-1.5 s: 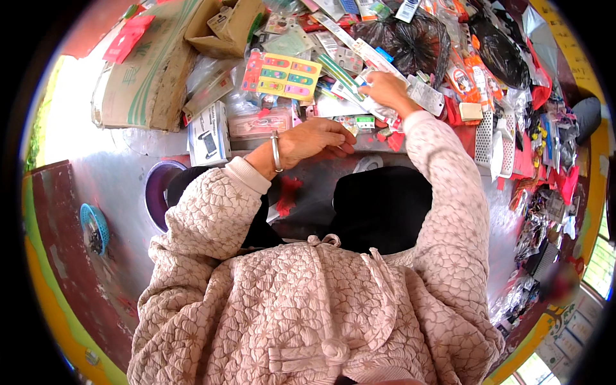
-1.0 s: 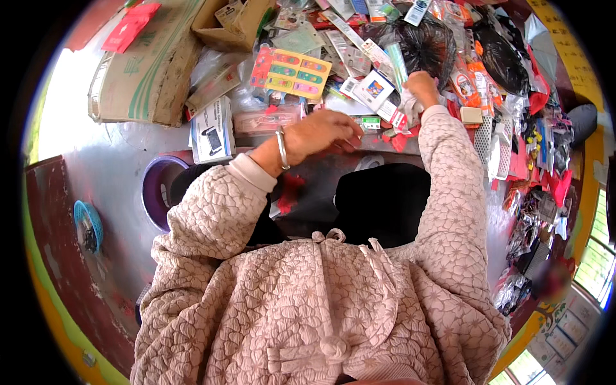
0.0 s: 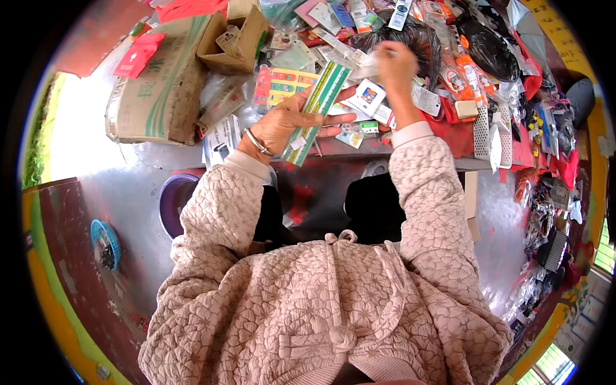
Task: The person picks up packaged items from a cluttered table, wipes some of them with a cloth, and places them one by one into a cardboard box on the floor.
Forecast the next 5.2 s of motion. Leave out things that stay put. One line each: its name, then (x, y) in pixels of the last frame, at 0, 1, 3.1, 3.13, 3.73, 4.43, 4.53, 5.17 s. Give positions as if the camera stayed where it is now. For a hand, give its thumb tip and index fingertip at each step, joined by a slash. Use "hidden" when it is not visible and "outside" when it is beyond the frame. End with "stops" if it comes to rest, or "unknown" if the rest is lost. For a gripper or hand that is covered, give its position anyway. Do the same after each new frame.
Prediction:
green striped stationery packet: (317, 112) (310, 102) (285, 77) (294, 79) (461, 202) (426, 179) stops
off-white wiping cloth: (367, 65) (346, 74) (323, 101) (331, 107) (457, 217) (414, 199) (415, 192) (418, 195)
left hand: (325, 116)/(338, 82) (303, 78)/(323, 82) (311, 101)/(314, 87) (322, 111)/(318, 90) (332, 114)/(335, 117) (324, 131)/(324, 134) (323, 134)/(323, 137) (334, 133)/(331, 137)
right hand: (380, 48)/(383, 45) (351, 56)/(353, 56) (330, 60)/(335, 70) (319, 71)/(325, 76) (469, 198)/(465, 199) (415, 190)/(421, 197) (414, 193)/(417, 197) (420, 190)/(424, 192)

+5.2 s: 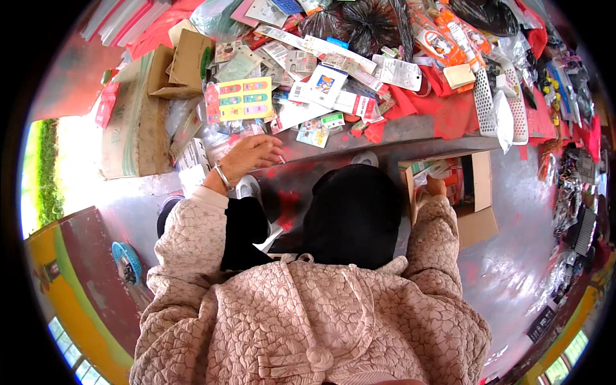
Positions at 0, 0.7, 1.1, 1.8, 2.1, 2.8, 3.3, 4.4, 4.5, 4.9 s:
off-white wiping cloth: (422, 183) (414, 130) (407, 96) (270, 155) (236, 90) (267, 106) (312, 74) (210, 117) (214, 113) (303, 101)
red and white ruler packet: (341, 54) (340, 56) (371, 63) (220, 94) (221, 113) (236, 136) (236, 134) (237, 136) (238, 137) (256, 130)
left hand: (272, 143)/(278, 145) (278, 148)/(288, 148) (273, 145)/(284, 146) (207, 98)/(223, 78) (213, 118)/(217, 90) (213, 135)/(252, 136) (212, 152)/(244, 115) (211, 132)/(236, 117) (206, 129)/(232, 116) (195, 149)/(238, 129)
right hand: (422, 177)/(429, 178) (370, 84)/(378, 81) (393, 77)/(399, 79) (242, 119)/(245, 128) (216, 73)/(231, 67) (239, 67)/(242, 73) (309, 23)/(311, 36) (209, 108)/(219, 100) (209, 112)/(220, 100) (271, 38)/(275, 63)

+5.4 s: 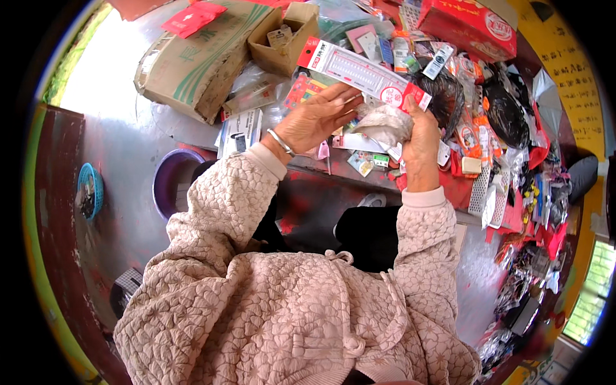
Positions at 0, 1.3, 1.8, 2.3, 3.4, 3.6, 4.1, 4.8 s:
off-white wiping cloth: (385, 125) (409, 113) (352, 155) (331, 128) (394, 250) (404, 258) (398, 237) (399, 178)
red and white ruler packet: (364, 75) (340, 136) (310, 96) (281, 61) (412, 235) (412, 235) (412, 235) hidden
left hand: (339, 93)/(356, 85) (351, 140)/(360, 141) (316, 89)/(323, 94) (293, 71)/(300, 72) (341, 131)/(342, 135) (341, 138)/(341, 140) (345, 143)/(342, 146) (363, 137)/(363, 143)
right hand: (410, 96)/(402, 93) (414, 103)/(418, 105) (345, 152)/(352, 147) (342, 98)/(337, 97) (402, 254)/(403, 250) (409, 256)/(411, 254) (402, 229)/(406, 236) (398, 165)/(411, 152)

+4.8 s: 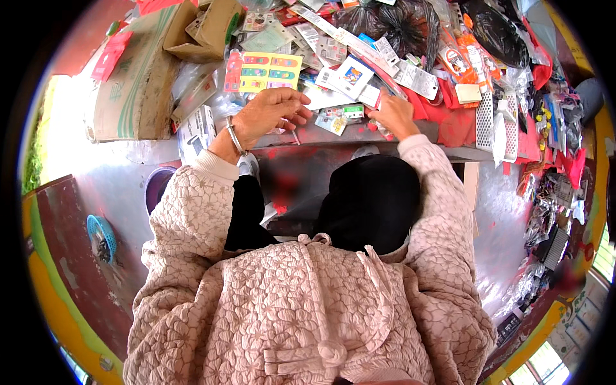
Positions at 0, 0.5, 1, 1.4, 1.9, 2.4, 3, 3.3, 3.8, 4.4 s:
off-white wiping cloth: (383, 126) (397, 119) (409, 113) (252, 144) (299, 81) (253, 90) (318, 105) (316, 101) (269, 97) (306, 60)
red and white ruler packet: (358, 90) (365, 83) (379, 70) (253, 61) (270, 121) (275, 96) (272, 117) (268, 117) (283, 102) (263, 78)
small white picture card pack: (352, 76) (353, 80) (355, 62) (362, 57) stops
left hand: (303, 99)/(310, 104) (283, 91)/(297, 95) (276, 80)/(291, 81) (242, 62)/(260, 60) (276, 109)/(286, 104) (256, 79)/(271, 76) (282, 88)/(298, 112) (254, 79)/(298, 109) (276, 116)/(289, 93) (247, 68)/(277, 67)
right hand: (377, 112)/(389, 93) (388, 103)/(395, 103) (399, 92)/(404, 97) (258, 121)/(254, 122) (311, 51)/(318, 49) (258, 86)/(266, 79) (306, 64)/(317, 62) (296, 72)/(303, 70) (280, 72)/(290, 67) (305, 43)/(309, 45)

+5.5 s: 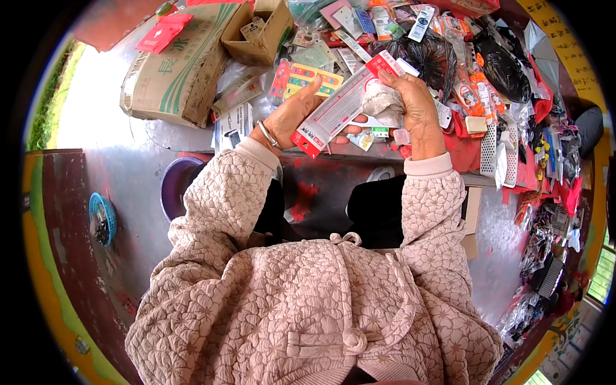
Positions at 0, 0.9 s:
off-white wiping cloth: (382, 102) (422, 69)
left hand: (327, 88)/(355, 104) (341, 125)/(356, 111)
right hand: (381, 73)/(382, 78) (430, 64)/(436, 65)

